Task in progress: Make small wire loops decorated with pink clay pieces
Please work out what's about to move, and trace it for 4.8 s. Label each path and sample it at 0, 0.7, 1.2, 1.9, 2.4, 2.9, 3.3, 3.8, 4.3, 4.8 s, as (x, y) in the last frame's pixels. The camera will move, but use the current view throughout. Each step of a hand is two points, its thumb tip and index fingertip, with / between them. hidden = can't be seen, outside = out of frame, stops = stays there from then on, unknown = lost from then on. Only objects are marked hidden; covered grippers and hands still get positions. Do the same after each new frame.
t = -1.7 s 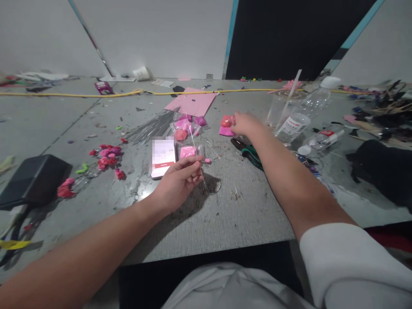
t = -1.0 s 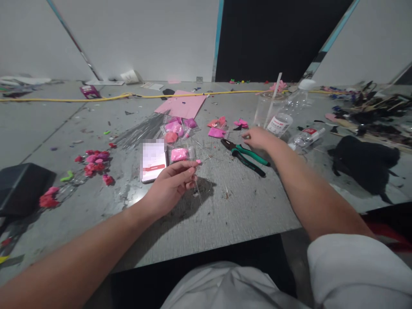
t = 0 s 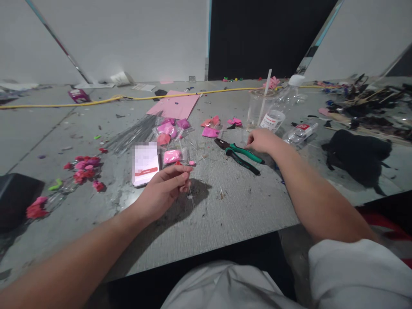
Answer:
thin silver wire strands: (189, 178) (189, 179) (183, 174) (179, 169) (182, 168) (180, 168) (177, 168) (172, 168) (176, 161) (189, 170)
left hand: (189, 175)/(189, 172) (190, 175)/(189, 170) (181, 166)/(181, 159) (178, 162)/(178, 157) (184, 167)/(186, 160) (183, 168)/(183, 163) (182, 166)/(179, 166) (172, 157)/(172, 154) (184, 166)/(184, 161) (193, 179)/(196, 176)
right hand: (247, 147)/(249, 149) (244, 144)/(245, 142) (207, 150)/(204, 148) (187, 196)/(183, 186) (189, 198)/(186, 194) (188, 203)/(186, 199) (185, 196)/(188, 191) (186, 200)/(189, 190) (207, 161)/(208, 163) (188, 169)/(192, 171)

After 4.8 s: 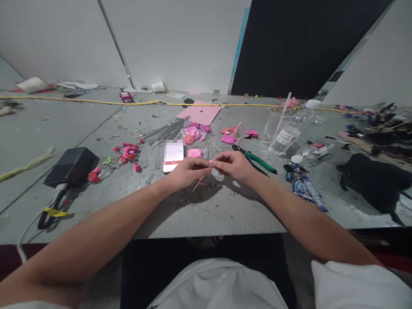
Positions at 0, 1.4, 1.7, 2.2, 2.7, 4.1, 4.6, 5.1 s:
thin silver wire strands: (211, 164) (215, 178) (198, 168) (196, 165) (196, 165) (204, 161) (205, 158) (205, 154)
left hand: (215, 171)/(216, 171) (219, 177)/(210, 180) (204, 160)/(197, 163) (202, 158)/(195, 160) (204, 159)/(196, 162) (204, 157)/(203, 156) (205, 159)/(205, 157) (210, 161)/(208, 160)
right hand: (211, 163)/(213, 166) (214, 174)/(217, 175) (239, 157)/(243, 159) (220, 164)/(218, 159) (224, 160)/(225, 162) (205, 166)/(206, 167) (206, 168)/(205, 171) (207, 157)/(207, 156)

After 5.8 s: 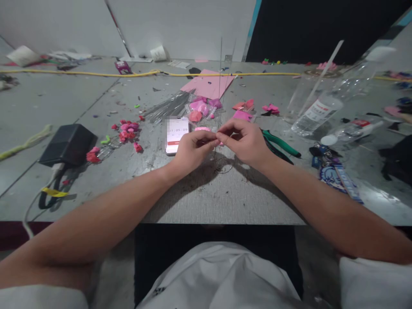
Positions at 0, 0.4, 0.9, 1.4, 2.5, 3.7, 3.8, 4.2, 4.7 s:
thin silver wire strands: (216, 131) (219, 131) (228, 129) (250, 116) (222, 124) (220, 125) (221, 126) (221, 131) (217, 136)
left hand: (221, 142)/(220, 143) (221, 142)/(221, 145) (222, 146)/(220, 147) (216, 149)/(216, 152) (222, 138)/(218, 137) (220, 139)/(219, 137) (218, 138)/(217, 137) (222, 133)/(220, 136) (222, 139)/(216, 143)
right hand: (216, 136)/(219, 136) (217, 135)/(220, 136) (226, 123)/(231, 128) (269, 93)/(265, 108) (222, 117)/(225, 123) (221, 126)/(221, 129) (221, 126)/(222, 129) (219, 128)/(222, 135) (239, 111)/(236, 121)

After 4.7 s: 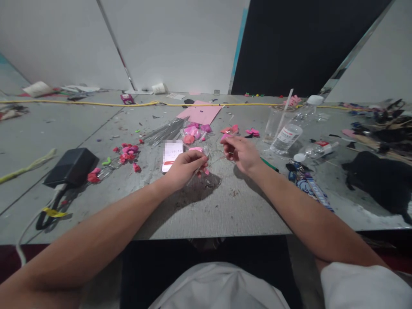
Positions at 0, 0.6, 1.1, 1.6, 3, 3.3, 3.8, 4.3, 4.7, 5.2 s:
green and black pliers: (265, 163) (251, 157) (237, 147) (231, 145) (221, 152) (221, 154) (220, 158) (220, 158) (220, 159) (218, 161)
thin silver wire strands: (207, 156) (203, 148) (200, 144) (194, 141) (200, 143) (200, 142) (209, 153) (208, 152) stops
left hand: (210, 159)/(206, 163) (204, 153)/(201, 154) (203, 150)/(201, 152) (195, 145)/(192, 148) (200, 149)/(198, 151) (201, 150)/(199, 151) (208, 158)/(207, 159) (208, 158)/(205, 159) (208, 158)/(205, 160) (201, 165)/(203, 166)
right hand: (222, 138)/(221, 144) (251, 166)/(258, 164) (241, 162)/(235, 154) (232, 162)/(229, 152) (228, 170)/(220, 152) (235, 174)/(220, 155) (237, 177)/(221, 160) (236, 177)/(223, 164) (235, 178)/(223, 165) (233, 178)/(220, 170)

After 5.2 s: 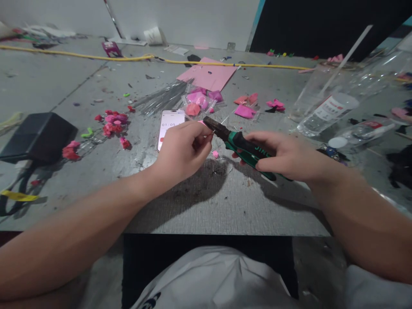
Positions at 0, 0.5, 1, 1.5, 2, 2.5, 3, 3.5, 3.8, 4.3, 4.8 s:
green and black pliers: (236, 142) (234, 139) (235, 138) (236, 140) (239, 140) (235, 139) (251, 129) (281, 147) stops
thin silver wire strands: (216, 130) (216, 127) (217, 127) (218, 128) (220, 130) (215, 124) (214, 121) (231, 140) (236, 142) (233, 155) (232, 156)
left hand: (209, 146)/(213, 148) (214, 134)/(214, 140) (216, 133)/(213, 136) (219, 137)/(215, 139) (223, 138)/(211, 144) (217, 131)/(210, 136) (212, 127)/(209, 131) (228, 149)/(223, 150) (231, 155)/(227, 157) (222, 158)/(229, 166) (226, 156)/(226, 164)
right hand: (253, 167)/(237, 155) (244, 165)/(233, 149) (241, 162)/(236, 148) (230, 157)/(239, 160) (230, 157)/(239, 158) (234, 154)/(243, 160) (248, 142)/(260, 143) (237, 137)/(237, 139) (230, 142)/(233, 150) (232, 160)/(246, 169) (232, 167)/(248, 174)

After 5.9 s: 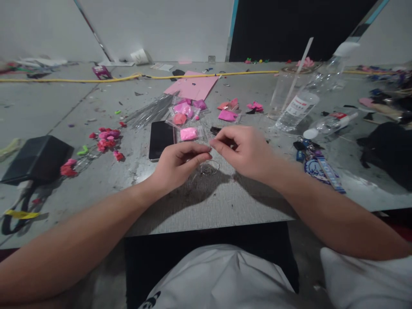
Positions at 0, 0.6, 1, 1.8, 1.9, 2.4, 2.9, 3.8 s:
thin silver wire strands: (210, 149) (196, 138) (197, 137) stops
left hand: (211, 158)/(212, 154) (203, 145)/(200, 143) (203, 147)/(200, 143) (206, 148)/(202, 146) (206, 147)/(202, 145) (202, 145)/(198, 146) (194, 147)/(192, 134) (202, 151)/(198, 149)
right hand: (211, 144)/(219, 154) (199, 137)/(193, 136) (197, 138)/(196, 135) (197, 140)/(199, 139) (198, 140)/(200, 141) (199, 139)/(202, 141) (198, 141)/(201, 140) (200, 142)/(197, 137)

